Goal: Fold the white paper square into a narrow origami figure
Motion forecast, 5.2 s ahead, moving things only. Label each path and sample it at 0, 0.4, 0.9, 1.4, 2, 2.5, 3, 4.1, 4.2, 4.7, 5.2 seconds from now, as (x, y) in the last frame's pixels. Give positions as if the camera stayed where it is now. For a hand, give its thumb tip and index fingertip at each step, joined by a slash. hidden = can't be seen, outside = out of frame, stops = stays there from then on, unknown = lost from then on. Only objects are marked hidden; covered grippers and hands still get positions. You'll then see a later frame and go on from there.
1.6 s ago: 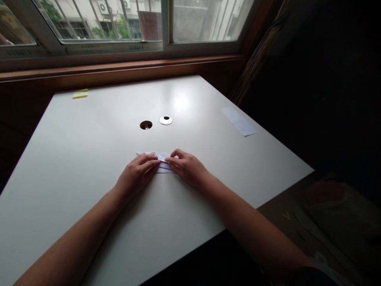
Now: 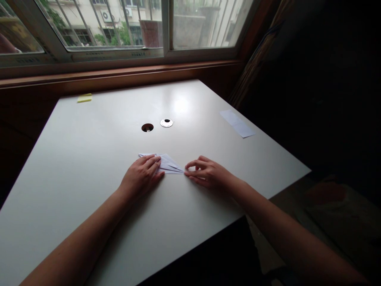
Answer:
folded white origami paper: (164, 164) (165, 164) (166, 165) (164, 163) (161, 161) (160, 159) (156, 157) (147, 146) (145, 148) (149, 152) (150, 157)
left hand: (163, 173)/(164, 163) (163, 173)/(166, 162) (164, 176)/(169, 165) (160, 170)/(164, 163) (157, 167)/(161, 163) (154, 165)/(157, 161) (150, 160)/(153, 157) (150, 158)/(152, 151) (147, 157)/(151, 154) (146, 157)/(140, 146) (147, 159)/(138, 143)
right hand: (193, 179)/(186, 177) (185, 178)/(176, 168) (183, 177)/(176, 171) (176, 167)/(175, 166) (172, 167)/(166, 160) (171, 164)/(165, 159) (167, 157)/(162, 157) (163, 156)/(160, 156) (158, 160)/(157, 161) (151, 171)/(152, 172) (168, 160)/(167, 156)

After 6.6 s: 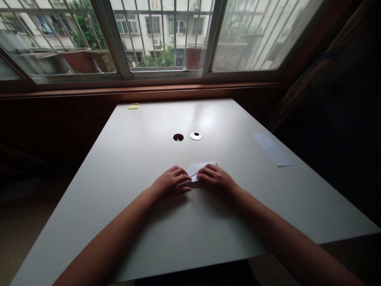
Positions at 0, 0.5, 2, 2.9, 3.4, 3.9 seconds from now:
left hand: (190, 190)/(192, 181) (184, 180)/(188, 181) (186, 180)/(186, 180) (188, 179)/(187, 181) (188, 181)/(188, 183) (191, 184)/(190, 182)
right hand: (202, 179)/(198, 180) (198, 183)/(194, 180) (199, 175)/(200, 176) (199, 172)/(201, 174) (201, 171)/(204, 173) (202, 172)/(204, 173)

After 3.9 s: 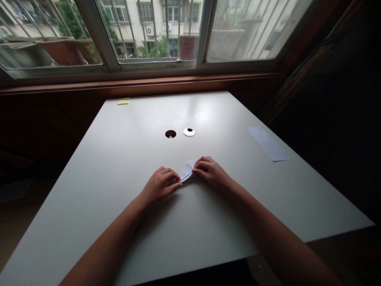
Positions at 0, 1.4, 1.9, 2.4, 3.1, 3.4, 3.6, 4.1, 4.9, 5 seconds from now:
left hand: (181, 185)/(180, 183) (174, 175)/(174, 179) (177, 179)/(183, 171) (177, 182)/(188, 175) (180, 184)/(189, 175) (181, 185)/(189, 176) (180, 185)/(188, 176) (184, 184)/(188, 177) (175, 184)/(190, 183) (176, 185)/(190, 183)
right hand: (194, 171)/(195, 172) (191, 169)/(194, 172) (191, 170)/(194, 172) (192, 170)/(196, 172) (192, 169)/(196, 170) (194, 166)/(197, 168) (199, 161)/(200, 163) (190, 173)/(185, 172) (190, 170)/(185, 164) (190, 169)/(184, 163)

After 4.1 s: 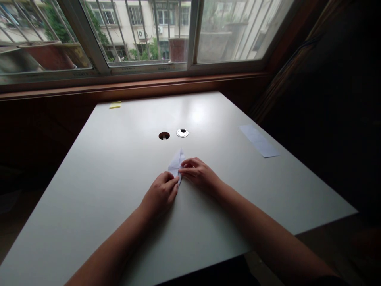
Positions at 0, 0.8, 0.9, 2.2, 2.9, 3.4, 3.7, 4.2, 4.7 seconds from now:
left hand: (177, 185)/(182, 178) (169, 186)/(184, 185) (169, 187)/(184, 185) (177, 198)/(185, 192) (170, 183)/(170, 185) (167, 178)/(166, 181) (164, 179)/(163, 182) (162, 176)/(161, 180) (167, 176)/(165, 180)
right hand: (183, 174)/(179, 173) (184, 171)/(178, 165) (183, 170)/(177, 164) (182, 168)/(179, 167) (181, 166)/(180, 164) (179, 171)/(179, 170) stops

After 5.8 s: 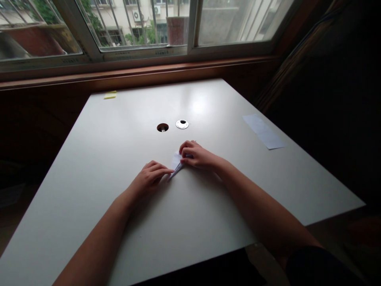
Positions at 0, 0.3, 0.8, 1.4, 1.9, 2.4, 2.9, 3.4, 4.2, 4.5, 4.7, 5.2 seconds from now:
left hand: (164, 175)/(175, 172) (166, 178)/(180, 175) (166, 178)/(180, 174) (167, 178)/(180, 176) (167, 181)/(180, 179) (157, 177)/(176, 172) (160, 179)/(177, 180) (161, 178)/(177, 177) (171, 174)/(170, 175) (165, 169)/(165, 171) stops

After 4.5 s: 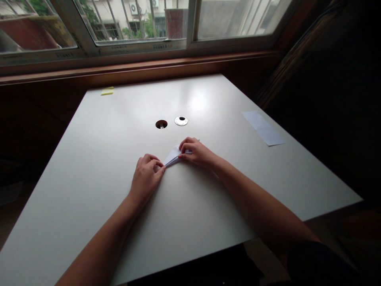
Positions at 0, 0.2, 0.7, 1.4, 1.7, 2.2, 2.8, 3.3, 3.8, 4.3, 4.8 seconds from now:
left hand: (164, 166)/(163, 168) (163, 167)/(162, 169) (163, 168)/(162, 170) (159, 164)/(158, 165) (158, 165)/(157, 166) (160, 163)/(157, 166) (157, 164)/(157, 161) (167, 171)/(173, 162) (163, 171)/(168, 168) (165, 177)/(174, 174) (164, 178)/(181, 176)

